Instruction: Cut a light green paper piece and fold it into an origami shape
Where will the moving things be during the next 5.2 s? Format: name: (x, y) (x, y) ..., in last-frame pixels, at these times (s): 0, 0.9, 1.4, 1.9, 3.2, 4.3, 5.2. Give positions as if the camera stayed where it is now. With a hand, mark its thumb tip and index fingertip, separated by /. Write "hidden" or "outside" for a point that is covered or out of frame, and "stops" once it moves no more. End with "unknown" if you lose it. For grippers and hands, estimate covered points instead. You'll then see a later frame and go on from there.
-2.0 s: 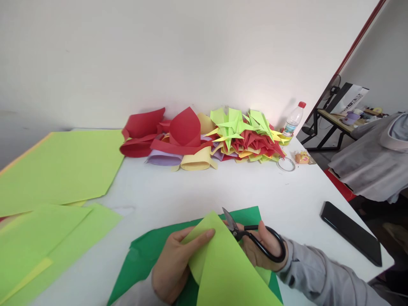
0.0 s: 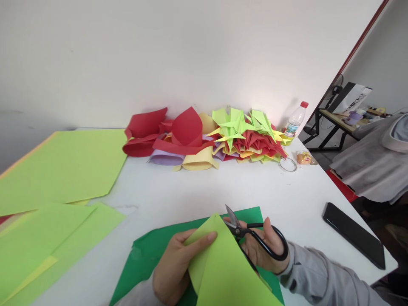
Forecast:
black-handled scissors: (251, 235) (250, 235) (251, 233) hidden hidden (247, 241) (246, 243)
light green paper strip: (197, 257) (199, 258) (201, 255) (196, 262) (198, 261) (197, 263) (197, 265)
left hand: (222, 234)/(220, 236) (224, 236)/(222, 242) (220, 233)/(221, 229) (223, 229)/(225, 237) (222, 232)/(228, 230) (222, 229)/(227, 228) (222, 228)/(225, 233)

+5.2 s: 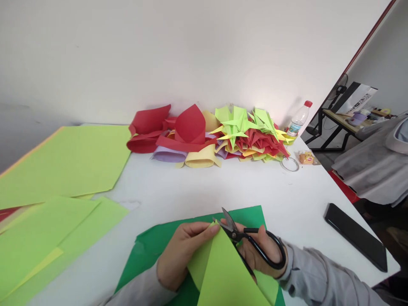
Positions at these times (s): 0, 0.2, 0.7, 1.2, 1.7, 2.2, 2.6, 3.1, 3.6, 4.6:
light green paper sheet: (228, 274) (228, 274) (227, 274) (226, 274) (226, 273) (226, 272) (227, 270) (227, 266) (217, 260) (218, 274)
black-handled scissors: (247, 241) (247, 242) (247, 243) (246, 243) (245, 243) (250, 234) (253, 228) (283, 191) (284, 187) (290, 190)
light green paper strip: (199, 262) (199, 262) (198, 262) (198, 262) (198, 261) (198, 261) (197, 259) (245, 237) (233, 214) (233, 218)
left hand: (224, 226)/(227, 231) (223, 226)/(228, 231) (223, 225)/(227, 230) (222, 225)/(227, 230) (221, 225)/(225, 231) (222, 225)/(225, 231) (222, 225)/(221, 236) (216, 212)/(212, 211) (203, 201)/(201, 196) (202, 209)/(202, 199)

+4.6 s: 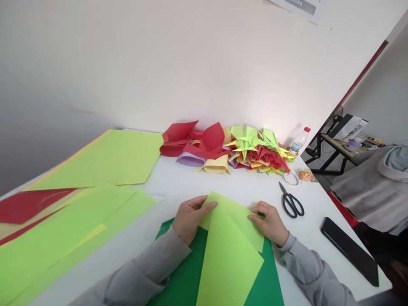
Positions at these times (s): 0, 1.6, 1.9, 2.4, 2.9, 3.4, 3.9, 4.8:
light green paper sheet: (228, 259) (231, 238) (243, 237) (239, 234) (235, 229) stops
black-handled scissors: (289, 201) (289, 201) (289, 201) (276, 199) (251, 201) (251, 207) stops
light green paper strip: (241, 218) (132, 200) stops
right hand: (249, 213)/(248, 212) (249, 221)/(255, 224) (271, 202)/(271, 209) (274, 201)/(278, 202) (247, 198)/(245, 203) (249, 200)/(246, 209) stops

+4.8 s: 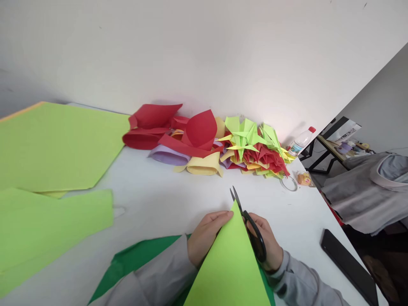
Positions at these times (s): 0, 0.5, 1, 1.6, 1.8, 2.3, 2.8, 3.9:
light green paper sheet: (229, 268) (229, 269) (229, 268) (226, 250) (223, 243) (221, 237) (224, 237) (227, 235)
black-handled scissors: (249, 226) (248, 225) (255, 218) (290, 193) (298, 196) (292, 193) (294, 194) (295, 200)
left hand: (241, 213)/(240, 224) (240, 213)/(238, 224) (237, 210)/(235, 220) (219, 198)/(227, 198) (211, 194)/(222, 192) (206, 189)/(217, 184) (208, 192)/(218, 185) (210, 190)/(221, 186)
right hand: (244, 220)/(239, 229) (243, 219)/(239, 228) (254, 212)/(248, 218) (285, 197)/(290, 195) (293, 202)/(297, 197) (292, 204)/(291, 199) (293, 204)/(294, 197) (257, 221)/(255, 229)

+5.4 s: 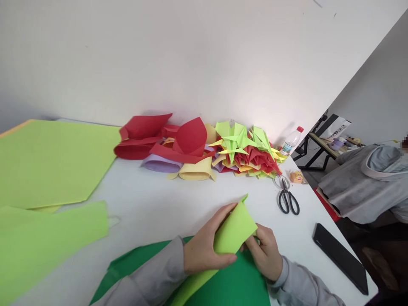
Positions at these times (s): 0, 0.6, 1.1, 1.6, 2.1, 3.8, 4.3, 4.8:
light green paper sheet: (228, 240) (243, 229) (244, 222) (217, 253) (220, 260) (210, 249) (216, 225) (217, 231)
left hand: (235, 254)/(239, 203) (226, 214)/(220, 194) (218, 209)/(211, 193) (181, 254)/(179, 226) (173, 254)/(200, 246) unknown
right hand: (247, 233)/(244, 249) (268, 215)/(267, 224) (278, 208)/(274, 207) (259, 214)/(266, 220) (260, 219)/(252, 211) (248, 230)/(251, 218) (246, 220)/(246, 213) (248, 219)/(245, 211)

